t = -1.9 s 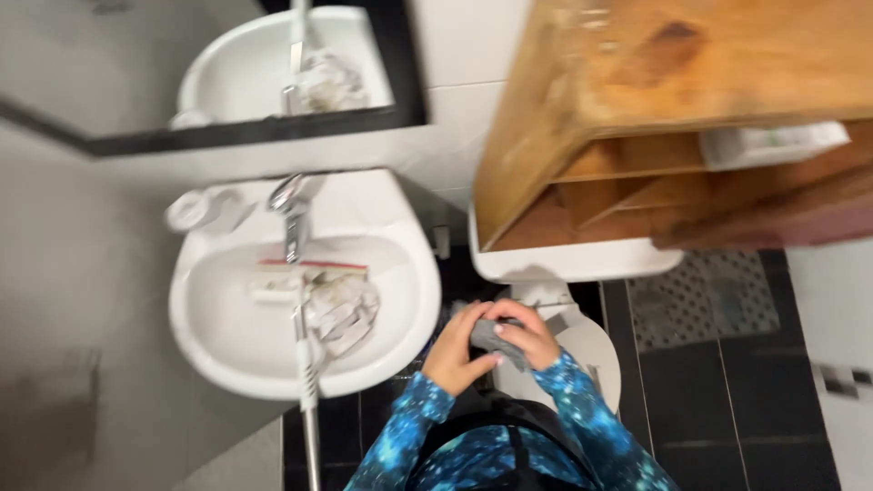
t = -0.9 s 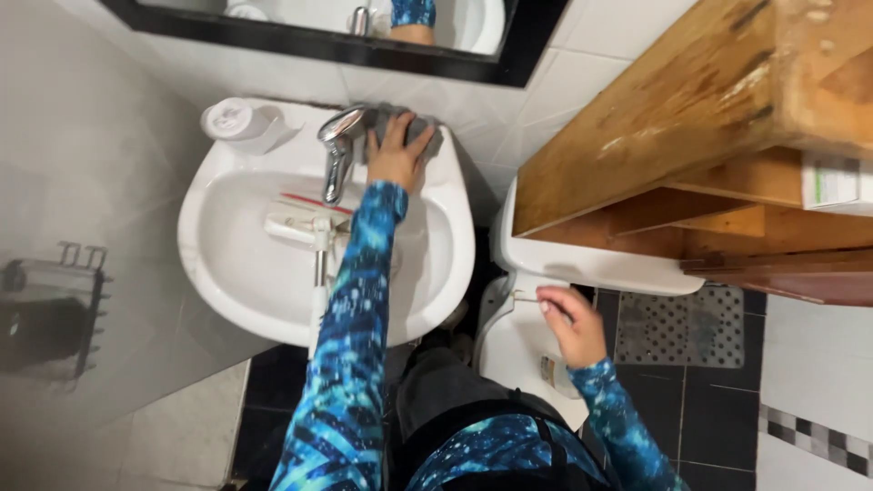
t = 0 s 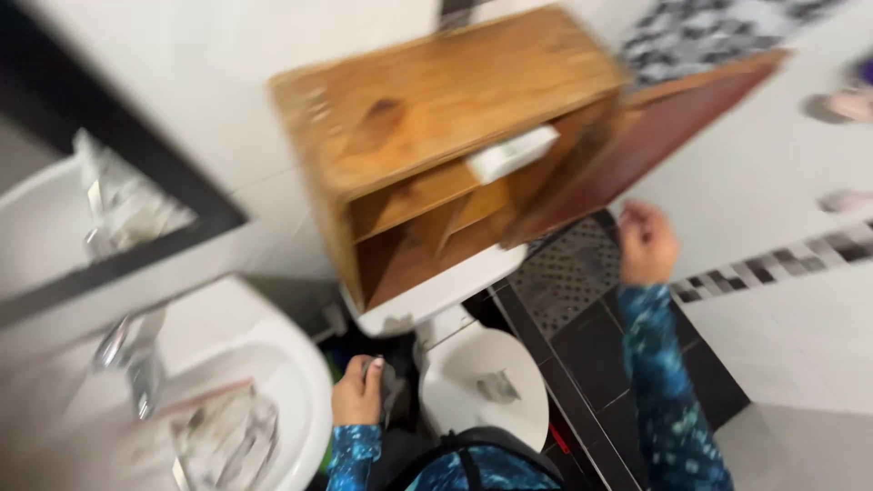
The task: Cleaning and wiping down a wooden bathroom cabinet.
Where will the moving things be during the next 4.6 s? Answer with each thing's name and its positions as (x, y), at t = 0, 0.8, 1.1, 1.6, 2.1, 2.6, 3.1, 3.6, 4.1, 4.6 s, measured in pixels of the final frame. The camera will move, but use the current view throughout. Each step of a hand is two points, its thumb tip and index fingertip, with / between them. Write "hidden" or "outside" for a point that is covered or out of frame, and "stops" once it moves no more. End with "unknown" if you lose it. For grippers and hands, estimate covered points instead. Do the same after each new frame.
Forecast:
grey cloth: (386, 389) (448, 352) (491, 332) (700, 117) (663, 132) (669, 142) (665, 177) (798, 218) (802, 330) (716, 423)
mirrored wooden cabinet door: (638, 147) (638, 147) (638, 147) (638, 163) (630, 167) (639, 174) (640, 179) (634, 216) (636, 250) (591, 276)
left hand: (378, 360)/(373, 363) (442, 337)/(446, 320) (500, 360)/(486, 308) (419, 327)/(418, 334) (379, 261)/(344, 239) (364, 206)/(331, 159) (383, 180)/(362, 147) (371, 193)/(357, 155) (360, 189)/(345, 153) (348, 188)/(333, 149)
right hand: (622, 223)/(620, 220) (622, 204)/(613, 179) (485, 336)/(490, 288) (728, 72)/(727, 37) (676, 108)/(677, 73) (682, 123)/(690, 82) (687, 159)/(714, 97) (815, 206)/(843, 154) (837, 323)/(812, 290) (755, 423)/(742, 369)

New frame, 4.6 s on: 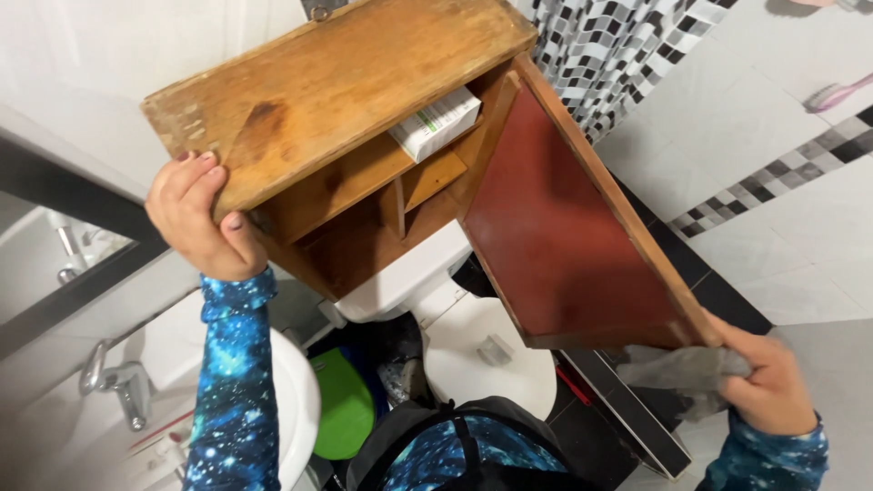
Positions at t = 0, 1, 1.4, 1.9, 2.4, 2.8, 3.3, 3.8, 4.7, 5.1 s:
grey cloth: (685, 375) (386, 221) (435, 242) (459, 260) (468, 270) (486, 261) (400, 345) (225, 347) (223, 309) (223, 309)
crumpled white paper towel: (224, 432) (224, 432) (224, 432) (224, 432) (224, 432) (224, 432) (224, 432) (240, 426) (382, 352) (465, 361)
mirrored wooden cabinet door: (566, 239) (408, 188) (403, 197) (419, 186) stops
left hand: (233, 207)/(221, 168) (260, 224)/(225, 160) (289, 196)/(235, 171) (288, 208)/(239, 179) (290, 199)/(235, 174) (269, 229)/(207, 206) (329, 383)/(310, 373) (281, 424)/(245, 427) (391, 412)/(352, 383) (374, 362)/(385, 338)
right hand: (723, 371)/(708, 318) (400, 227)/(393, 154) (464, 230)/(453, 174) (494, 238)/(471, 224) (492, 244)/(486, 235) (515, 245)/(516, 233) (421, 339)/(418, 308) (252, 331)/(242, 296) (423, 361)/(402, 305) (488, 331)/(473, 305)

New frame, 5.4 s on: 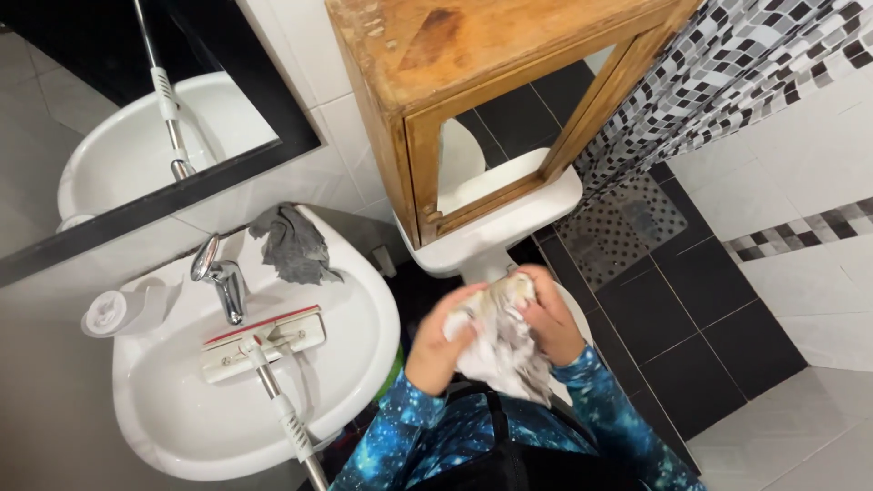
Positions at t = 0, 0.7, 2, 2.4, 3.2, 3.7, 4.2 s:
crumpled white paper towel: (499, 336) (485, 183) (462, 213) (457, 154) (507, 130) (488, 215) (527, 141)
left hand: (481, 338)/(484, 288) (435, 104)/(425, 69) (479, 86)/outside (472, 84)/outside (470, 100)/outside stops
right hand: (526, 308)/(516, 276) (480, 227)/(483, 187) (459, 238)/(467, 205) (447, 194)/(450, 161) (493, 167)/(515, 126) (485, 236)/(497, 209) (505, 166)/(540, 131)

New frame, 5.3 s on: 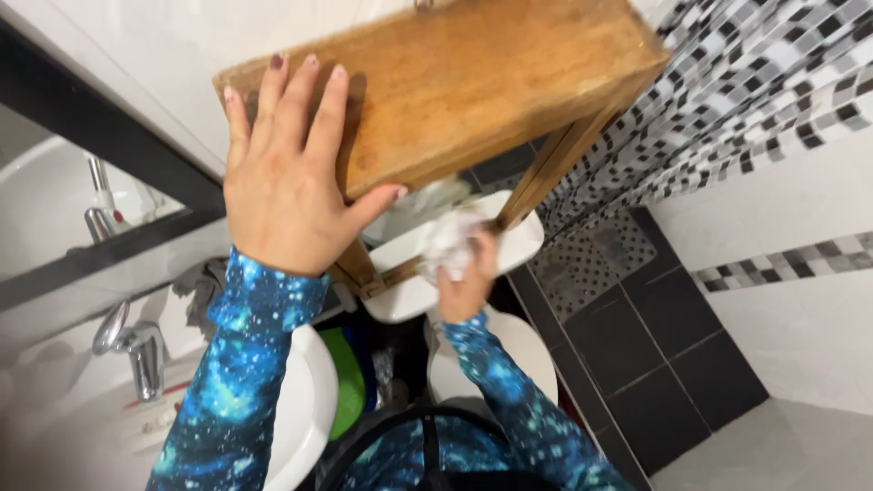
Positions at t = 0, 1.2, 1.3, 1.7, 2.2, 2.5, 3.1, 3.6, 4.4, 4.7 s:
crumpled white paper towel: (454, 241) (486, 311) (498, 315) (510, 315) (490, 331) (500, 316) (472, 220) (480, 204) (495, 220) (501, 185)
left hand: (396, 191)/(338, 68) (391, 181)/(326, 61) (394, 184)/(342, 74) (388, 216)/(379, 167) (477, 340)/(467, 299) (485, 325)/(466, 299) (448, 174)/(421, 80) (442, 168)/(414, 73) (437, 155)/(407, 67) (435, 153)/(407, 67)
right hand: (442, 260)/(453, 230) (486, 314)/(476, 276) (487, 313)/(478, 272) (493, 315)/(489, 260) (511, 330)/(515, 266) (494, 326)/(508, 278) (459, 242)/(484, 216) (474, 216)/(498, 185) (479, 235)/(518, 207) (480, 202)/(509, 165)

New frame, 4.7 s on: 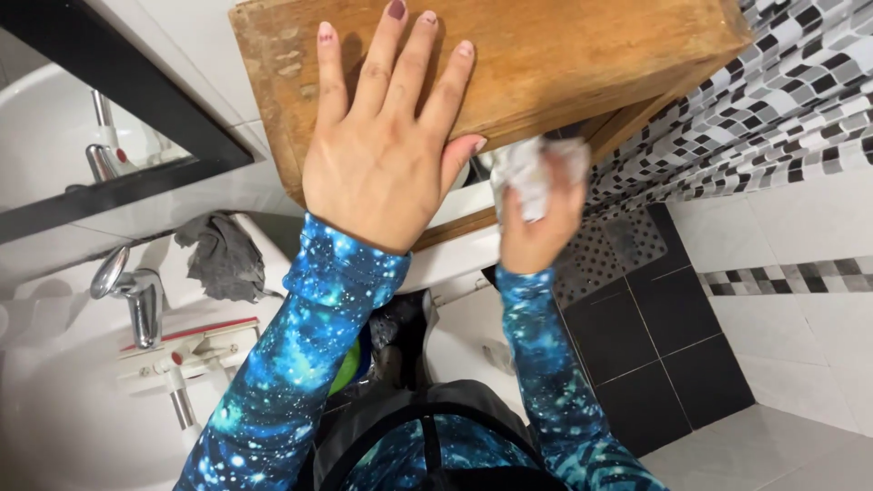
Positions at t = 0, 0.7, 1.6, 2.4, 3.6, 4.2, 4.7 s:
crumpled white paper towel: (537, 173) (537, 174) (536, 165) (597, 150) (558, 169) (595, 162) (442, 205)
left hand: (484, 136)/(468, 36) (478, 139)/(456, 47) (475, 141)/(456, 46) (478, 142)/(461, 46) (475, 141)/(449, 36) (450, 155)/(458, 35) (460, 159)/(439, 21)
right hand: (512, 189)/(549, 153) (516, 191)/(561, 164) (521, 175)/(560, 146) (573, 155)/(629, 124) (545, 183)/(574, 164) (578, 163)/(627, 144) (419, 220)/(442, 185)

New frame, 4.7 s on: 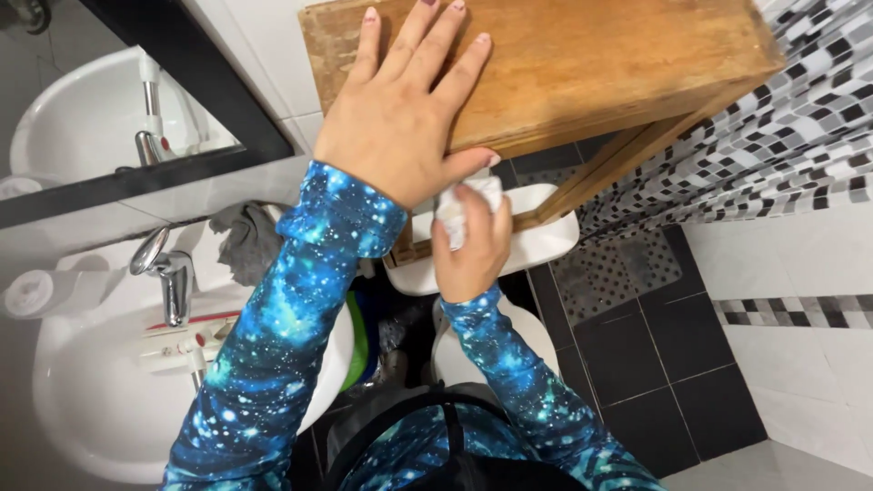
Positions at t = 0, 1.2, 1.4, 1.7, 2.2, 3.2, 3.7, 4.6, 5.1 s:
crumpled white paper towel: (467, 205) (448, 251) (474, 234) (450, 226) (471, 216) (450, 232) (458, 215) (548, 195) (482, 254)
left hand: (491, 158)/(480, 29) (505, 159)/(487, 15) (504, 165)/(484, 18) (501, 156)/(480, 7) (499, 153)/(476, 6) (501, 159)/(473, 6) (500, 157)/(471, 5) (498, 156)/outside (494, 153)/outside
right hand: (444, 218)/(468, 185) (443, 267)/(448, 244) (459, 247)/(478, 222) (438, 226)/(456, 202) (455, 221)/(478, 197) (439, 245)/(448, 227) (434, 235)/(450, 202) (531, 189)/(556, 175) (478, 251)/(494, 236)

